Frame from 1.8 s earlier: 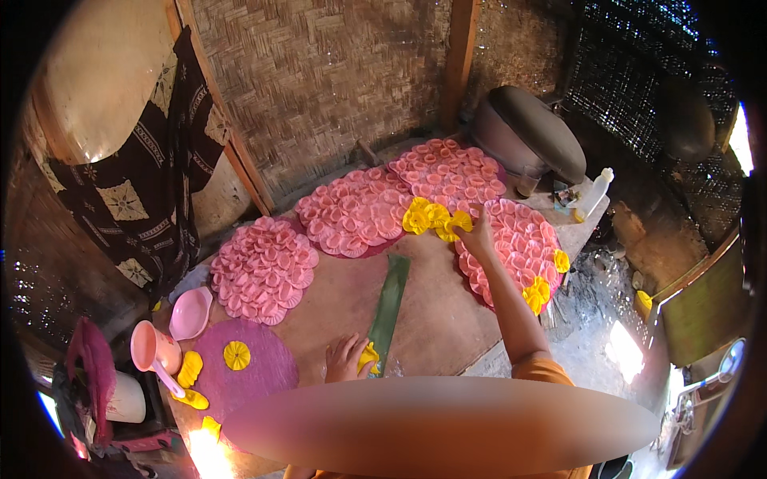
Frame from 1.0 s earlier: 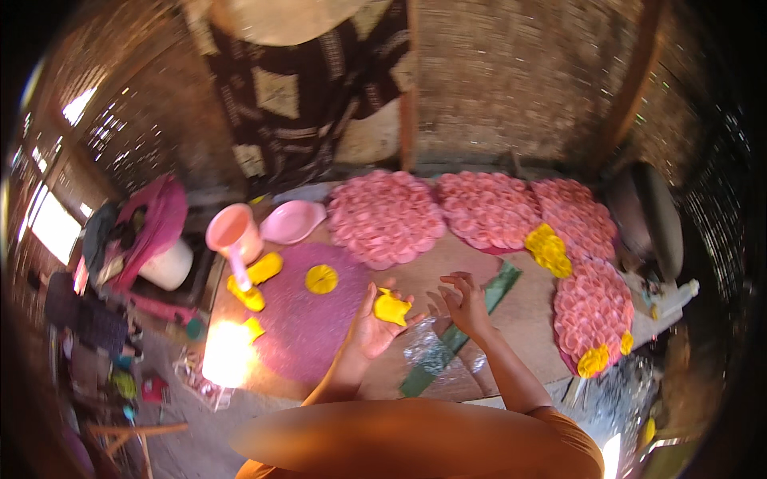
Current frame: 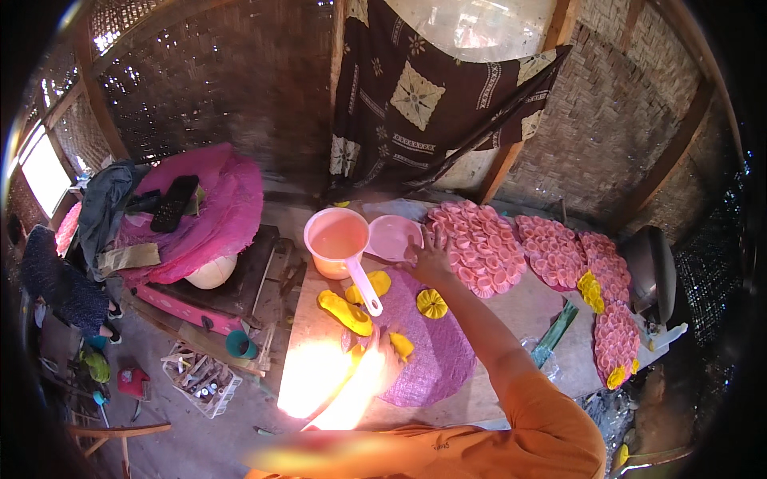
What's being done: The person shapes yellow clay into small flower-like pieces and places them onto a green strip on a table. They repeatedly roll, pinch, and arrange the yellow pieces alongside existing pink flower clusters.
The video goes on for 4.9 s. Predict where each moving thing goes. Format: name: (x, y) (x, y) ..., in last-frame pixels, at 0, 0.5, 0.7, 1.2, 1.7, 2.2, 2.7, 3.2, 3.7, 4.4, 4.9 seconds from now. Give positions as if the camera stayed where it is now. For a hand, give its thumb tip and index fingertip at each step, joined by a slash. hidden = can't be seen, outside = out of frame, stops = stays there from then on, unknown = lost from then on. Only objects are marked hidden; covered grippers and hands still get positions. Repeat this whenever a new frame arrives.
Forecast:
yellow clay lump: (400, 345) (438, 321) (475, 343) (513, 366) (518, 356) hidden hidden hidden hidden (475, 351) (482, 356)
clear plastic sheet: (533, 366) (533, 366) (533, 366) (533, 366) (533, 366) (533, 366) (533, 366) (533, 366) (533, 366) (523, 359) (509, 348)
left hand: (369, 326)/(398, 325) (401, 309)/(434, 302) (435, 323)/(468, 314) (481, 343)/(503, 345) (491, 307)/(510, 313) (474, 302)/(494, 308) (481, 305)/(500, 313) (470, 332)/(490, 341) (485, 342)/(504, 355) (487, 319)/(511, 330) (491, 329)/(510, 335)
right hand: (401, 267)/(411, 238) (426, 380)/(426, 354) (460, 358)/(460, 335) (484, 370)/(476, 336) (572, 380)/(572, 339) (498, 405)/(534, 331) (516, 399)/(550, 326) (550, 397)/(564, 331) (493, 475)/(502, 428) (535, 352)/(548, 339) (529, 359)/(524, 346)

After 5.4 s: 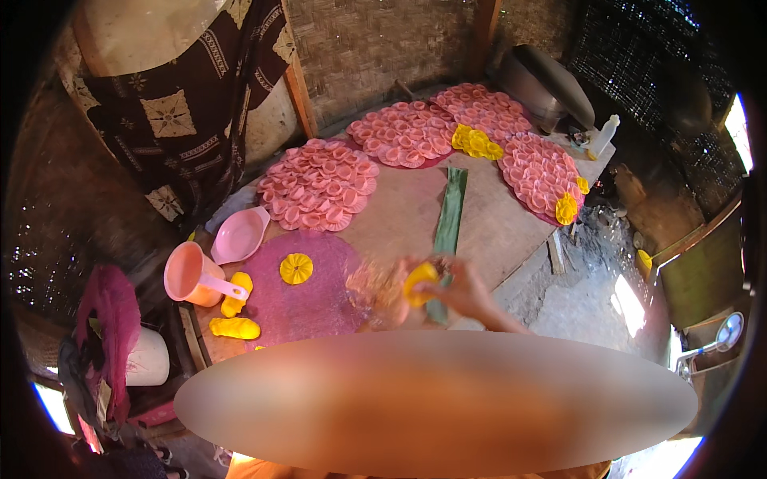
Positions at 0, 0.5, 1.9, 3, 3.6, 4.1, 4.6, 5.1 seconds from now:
yellow clay lump: (419, 284) (446, 270) (439, 248) (419, 250) hidden hidden hidden (429, 249)
clear plastic sheet: (383, 287) (418, 284) (437, 281) (391, 271) stops
small ruffled yellow clay piece: hidden hidden hidden (384, 242) (386, 246) (380, 254) (356, 263) (324, 257)
left hand: (404, 274)/(408, 266) (453, 341)/(445, 312) (404, 237)/(386, 214) (353, 239)/(373, 234) (390, 253)/(385, 242) (367, 256)/(376, 241) (346, 269)/(351, 259) (330, 280)/(318, 260)
right hand: (417, 282)/(424, 268) (434, 287)/(450, 261) (435, 235)/(438, 230) (414, 240)/(408, 234) (400, 251)/(391, 232) (382, 253)/(378, 245) (367, 259)/(341, 247) (348, 268)/(332, 261)

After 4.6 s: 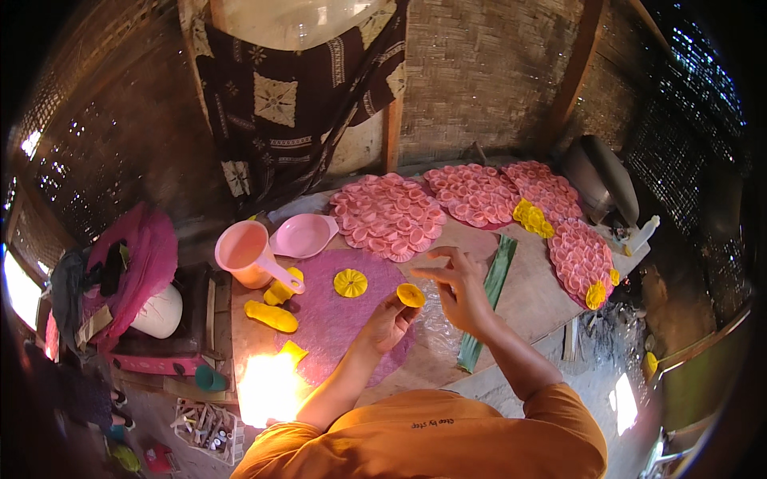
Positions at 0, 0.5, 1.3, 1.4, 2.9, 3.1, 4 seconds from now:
round yellow clay flower: (350, 283) (350, 283) (351, 287) (351, 287) (437, 320) (447, 317) (542, 229)
small ruffled yellow clay piece: (410, 295) (385, 279) hidden hidden hidden hidden hidden
left hand: (399, 297)/(406, 289) (382, 302)/(375, 281) (347, 323)/(351, 315) (347, 324)/(351, 316) (431, 331)/(409, 287) (424, 317)/(407, 286) (420, 318)/(408, 294)
right hand: (432, 291)/(414, 274) (404, 296)/(391, 286) (368, 287)/(356, 282) (370, 290)/(357, 285) (435, 330)/(448, 292) (444, 326)/(456, 289) (546, 236)/(560, 230)

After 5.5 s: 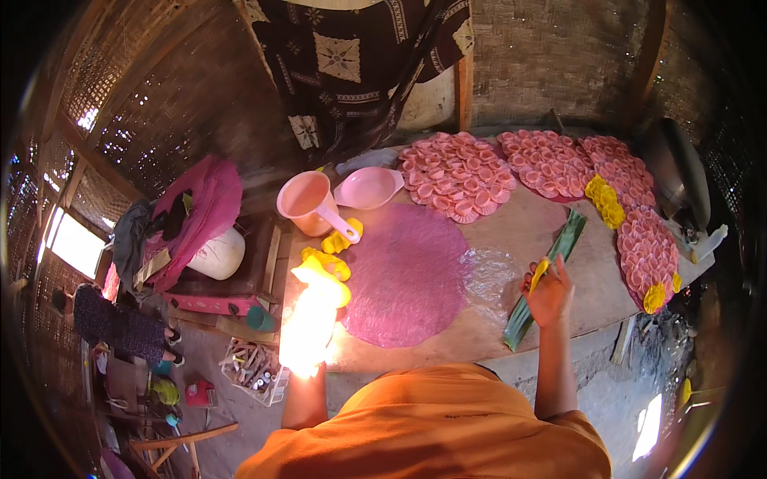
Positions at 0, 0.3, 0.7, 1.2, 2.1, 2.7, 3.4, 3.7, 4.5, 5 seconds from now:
yellow clay lump: (539, 273) (506, 270) (472, 291) (466, 254) (397, 302) stops
flat yellow clay scrap: hidden (439, 289) (456, 310) hidden hidden hidden hidden hidden hidden hidden
yellow clay lump: hidden hidden hidden hidden (336, 267) (340, 217) (438, 207) (462, 211) hidden hidden
left hand: (323, 285)/(329, 270) (442, 306)/(446, 296) (469, 322)/(469, 317) (421, 319)/(409, 285) (304, 264)/(308, 252) (290, 221)/(316, 194) (392, 181)/(426, 167) (423, 171)/(453, 170) (556, 333)/(577, 314) (571, 342)/(603, 314)
right hand: (557, 259)/(546, 262) (486, 264)/(483, 262) (452, 277)/(466, 286) (510, 220)/(472, 228) (379, 219)/(381, 193) (374, 213)/(376, 187) (397, 293)/(406, 222) (443, 314)/(449, 271) (533, 350)/(560, 315) (561, 410)/(595, 318)

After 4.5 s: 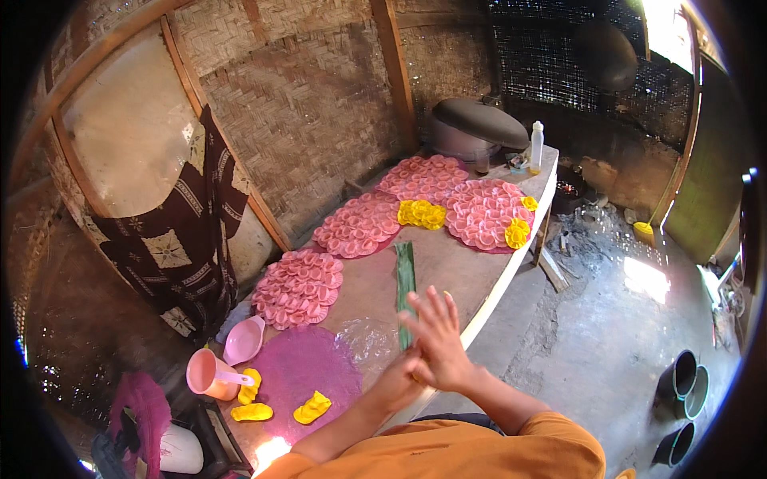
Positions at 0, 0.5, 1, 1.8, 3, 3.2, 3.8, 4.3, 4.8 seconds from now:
left hand: (414, 341)/(428, 315) (406, 341)/(430, 301) (443, 331)/(473, 290) (388, 302)/(414, 267) (334, 316)/(366, 293) (337, 329)/(371, 300) (355, 338)/(393, 296) (374, 419)/(374, 399) (368, 389)/(385, 375)
right hand: (397, 366)/(396, 331) (416, 389)/(386, 317) (401, 433)/(386, 360) (359, 399)/(348, 355) (354, 374)/(316, 315) (339, 385)/(316, 331) (364, 403)/(332, 342) (385, 469)/(348, 431) (354, 436)/(329, 400)

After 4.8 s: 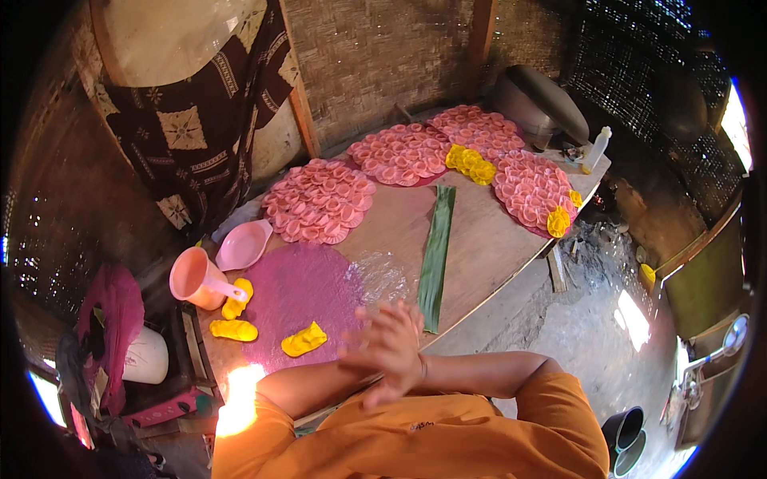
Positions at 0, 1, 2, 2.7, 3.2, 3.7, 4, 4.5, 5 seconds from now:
clear plastic sheet: (379, 278) (361, 317) (412, 286) (419, 261) (429, 228) (420, 277) (426, 258) (445, 213) (433, 250)
yellow clay lump: hidden (390, 297) (440, 278) (448, 252) (455, 220) (450, 265) (452, 246) (457, 203) (462, 256)
left hand: (371, 333)/(395, 323) (387, 262)/(416, 259) (441, 347)/(439, 324) (440, 352)/(440, 331) (440, 348)/(440, 328) (439, 350)/(439, 328) (438, 352)/(438, 332) (437, 346)/(436, 326) (415, 257)/(410, 245)
right hand: (362, 395)/(341, 344) (392, 290)/(394, 273) (427, 300)/(449, 266) (435, 259)/(458, 231) (440, 219)/(465, 199) (434, 269)/(452, 243) (437, 249)/(454, 225) (442, 204)/(458, 181) (461, 230)/(470, 231)

